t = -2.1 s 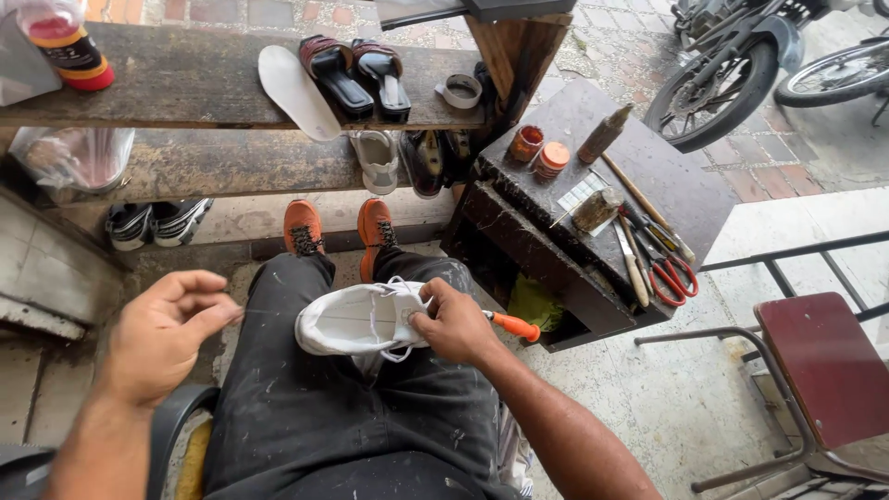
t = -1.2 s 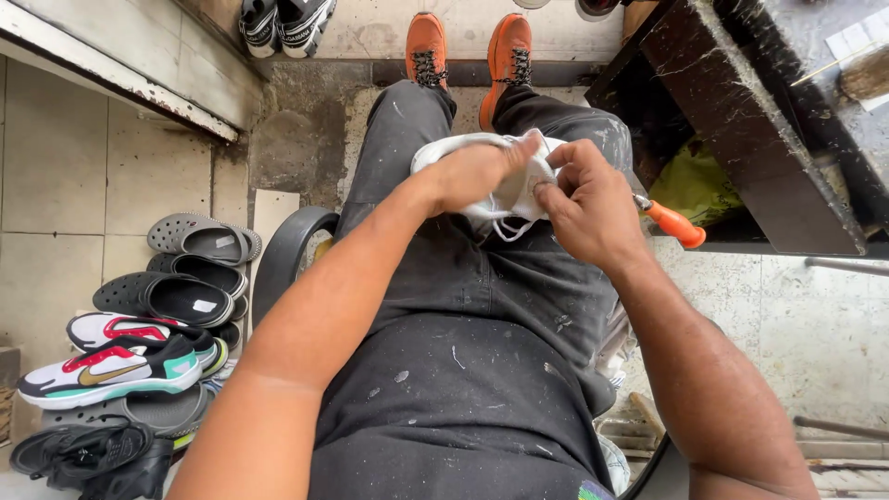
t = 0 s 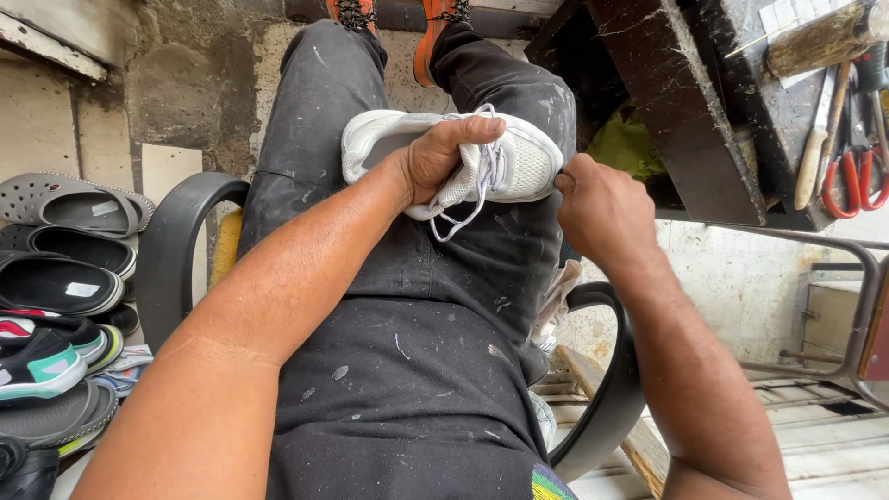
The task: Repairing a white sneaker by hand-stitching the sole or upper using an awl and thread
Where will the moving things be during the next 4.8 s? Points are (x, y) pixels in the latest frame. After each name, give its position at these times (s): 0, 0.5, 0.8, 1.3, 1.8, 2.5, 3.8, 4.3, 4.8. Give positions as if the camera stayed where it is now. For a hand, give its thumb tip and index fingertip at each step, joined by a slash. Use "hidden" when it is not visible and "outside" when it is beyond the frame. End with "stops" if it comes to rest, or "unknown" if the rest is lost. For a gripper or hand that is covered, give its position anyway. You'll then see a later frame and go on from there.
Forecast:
white sneaker: (458, 158) (449, 158) (442, 153) (446, 151) (441, 149) (443, 149) (450, 153) (440, 162) (438, 165)
orange-handled awl: hidden (673, 221) (641, 200) (478, 299) stops
thin dark thread: hidden hidden (580, 186) (581, 181) (581, 176) (575, 165) (595, 171) (625, 176) (362, 136)
left hand: (512, 113)/(486, 169) (482, 122)/(493, 144) (467, 103)/(489, 131) (459, 113)/(441, 175) (416, 152)/(423, 150) (431, 171)/(440, 158) (452, 161)/(432, 161) (366, 149)/(369, 156) (121, 147)/(136, 162)
right hand: (561, 177)/(572, 186) (565, 180)/(596, 181) (600, 202)/(657, 235) (529, 243)/(543, 209) (619, 176)/(626, 161) (625, 159)/(639, 146) (640, 165)/(658, 143) (672, 170)/(677, 169) (586, 197)/(591, 145)

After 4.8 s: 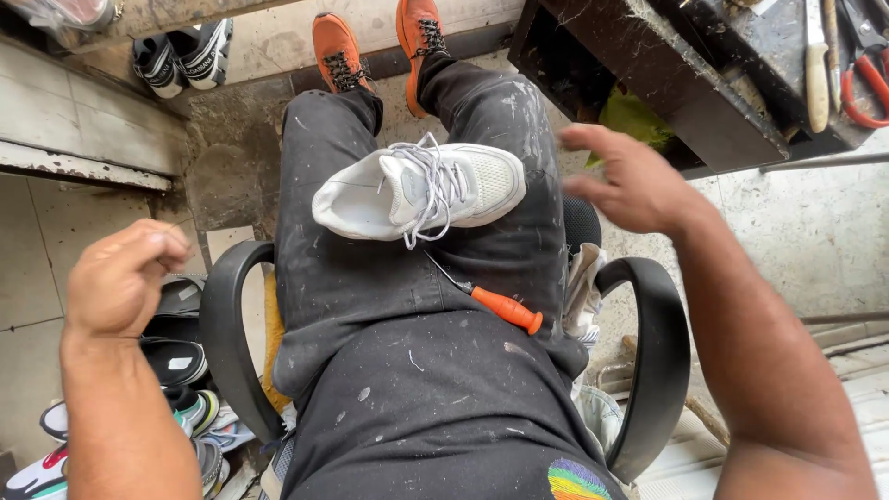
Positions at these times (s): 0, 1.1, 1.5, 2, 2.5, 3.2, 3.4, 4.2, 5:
white sneaker: (420, 192) (409, 199) (426, 199) (455, 196) (447, 187) (448, 188) (448, 187) (460, 194) (454, 196)
orange-handled awl: (497, 304) (497, 304) (497, 304) (492, 305) (619, 295) (617, 282) (627, 265) (610, 246) (623, 259)
thin dark thread: (354, 185) (354, 232) hidden hidden hidden hidden hidden hidden hidden
left hand: (169, 244)/(180, 252) (160, 234)/(133, 204) (394, 217)/(405, 218) (461, 180)/(488, 172) (440, 139)/(493, 165) (440, 147)/(492, 162) (445, 150)/(484, 168) (462, 182)/(511, 182) (446, 223)/(480, 222)
right hand: (560, 184)/(557, 134) (445, 206)/(457, 181) (459, 196)/(468, 159) (503, 328)/(496, 297) (628, 319)/(609, 283) (613, 297)/(610, 272) (628, 269)/(617, 252) (625, 258)/(607, 235) (634, 271)/(618, 244)

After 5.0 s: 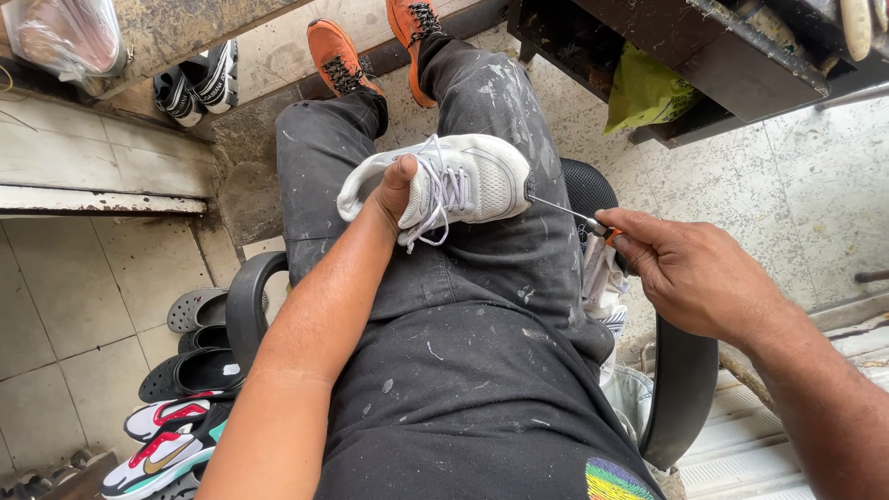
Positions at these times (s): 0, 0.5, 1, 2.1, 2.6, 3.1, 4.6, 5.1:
white sneaker: (439, 183) (435, 188) (428, 187) (414, 186) (420, 189) (416, 183) (398, 160) (388, 165)
orange-handled awl: (608, 232) (581, 214) (600, 248) (598, 259) (535, 198) hidden (556, 141) (542, 144)
thin dark thread: hidden hidden hidden hidden hidden hidden (366, 200) (314, 171)
left hand: (426, 213)/(466, 207) (435, 186)/(483, 180) (441, 183)/(479, 178) (448, 185)/(472, 177) (445, 183)/(478, 176) (432, 169)/(464, 171) (325, 243)/(300, 203) (226, 157)/(199, 134)
right hand: (615, 245)/(600, 216) (608, 218)/(575, 198) (549, 217)/(527, 200) (524, 211)/(503, 194) (539, 194)/(541, 204) (512, 193)/(536, 194) (453, 140)/(458, 120) (443, 149)/(450, 137)

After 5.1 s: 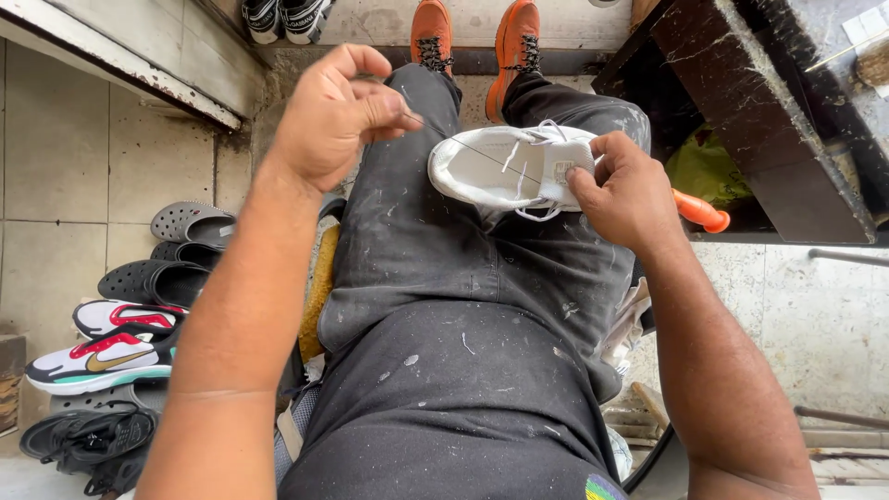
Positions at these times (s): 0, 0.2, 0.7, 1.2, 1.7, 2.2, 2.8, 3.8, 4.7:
white sneaker: (517, 169) (521, 168) (519, 164) (538, 173) (540, 182) (538, 176) (494, 173) (513, 172) (536, 180)
orange-handled awl: (694, 208) (694, 208) (692, 207) (673, 198) (754, 232) (736, 257) (679, 216) (683, 212) hidden
thin dark thread: (472, 150) hidden hidden hidden hidden hidden (425, 151) hidden hidden
left hand: (403, 105)/(386, 73) (469, 109)/(471, 74) (569, 214)/(519, 205) (558, 126)/(579, 152) (565, 148)/(588, 162) (537, 225)/(522, 162) (356, 134)/(337, 109) (556, 141)/(564, 169) (574, 145)/(592, 167)
right hand: (580, 176)/(585, 168) (578, 173)/(585, 164) (568, 180)/(577, 163) (645, 204)/(651, 184) (636, 192)/(637, 202) (635, 189)/(642, 189) (555, 161)/(558, 140) (555, 187)/(560, 172) (630, 191)/(639, 196)

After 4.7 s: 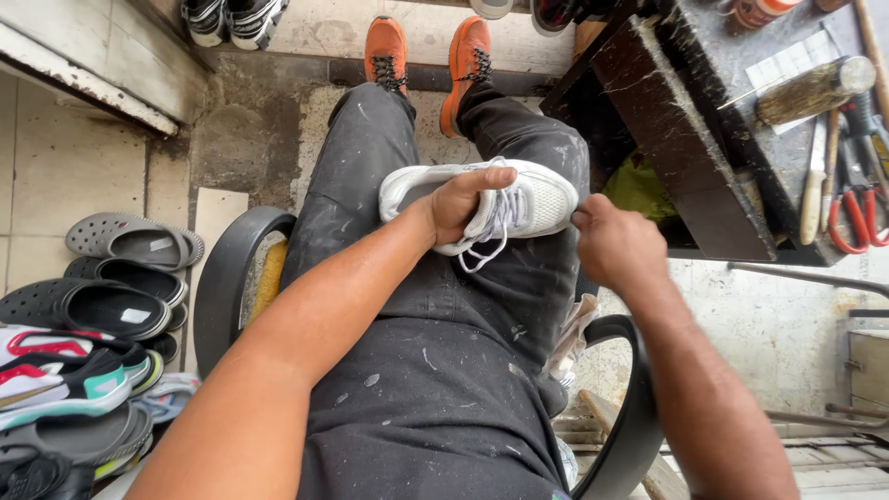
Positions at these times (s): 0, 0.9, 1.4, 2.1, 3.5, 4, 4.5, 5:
orange-handled awl: hidden (596, 219) (695, 234) (497, 319) stops
thin dark thread: hidden hidden (602, 209) hidden (648, 230) (639, 229) (594, 194) (602, 208)
left hand: (522, 171)/(539, 192) (512, 191)/(503, 188) (506, 186)/(505, 178) (455, 218)/(472, 196) (496, 196)/(502, 189) (479, 198)/(482, 189) (410, 203)/(404, 197) (415, 159)/(404, 127)
right hand: (574, 214)/(583, 218) (590, 220)/(604, 246) (628, 222)/(629, 230) (535, 300)/(529, 272) (741, 277)/(735, 248) (678, 251)/(671, 250) (604, 195)/(619, 186) (619, 222)/(613, 224)

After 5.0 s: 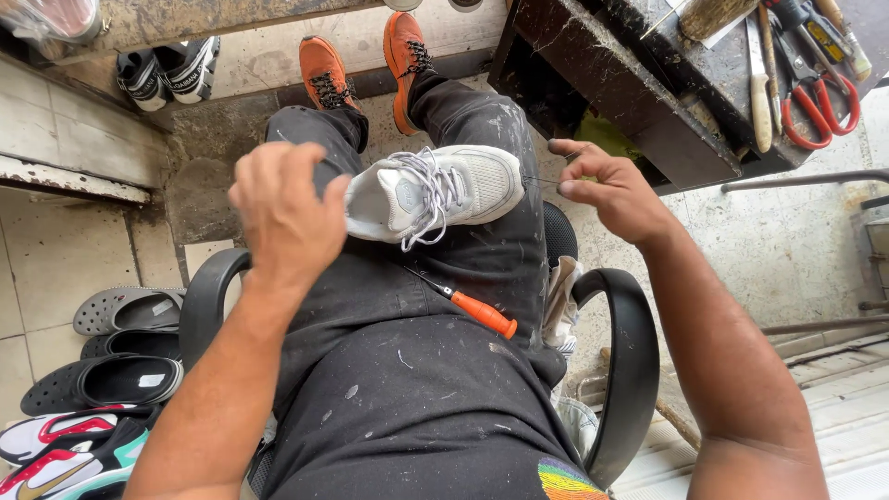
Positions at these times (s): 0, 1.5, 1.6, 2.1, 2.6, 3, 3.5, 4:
thin dark thread: (545, 181) (568, 164) (562, 161) (567, 169) (599, 196) (579, 188) (297, 220) (285, 245)
left hand: (342, 183)/(319, 157) (517, 115)/(541, 95) (514, 98)/(529, 77) (549, 39)/(562, 7) (374, 183)/(351, 143) (279, 228)/(270, 238) (79, 262)/(85, 298) (37, 299)/(41, 315)
right hand: (564, 190)/(558, 193) (575, 181)/(582, 188) (564, 178)/(576, 180) (542, 206)/(534, 151) (673, 210)/(663, 207) (632, 191)/(632, 194) (548, 189)/(564, 134) (502, 190)/(547, 180)

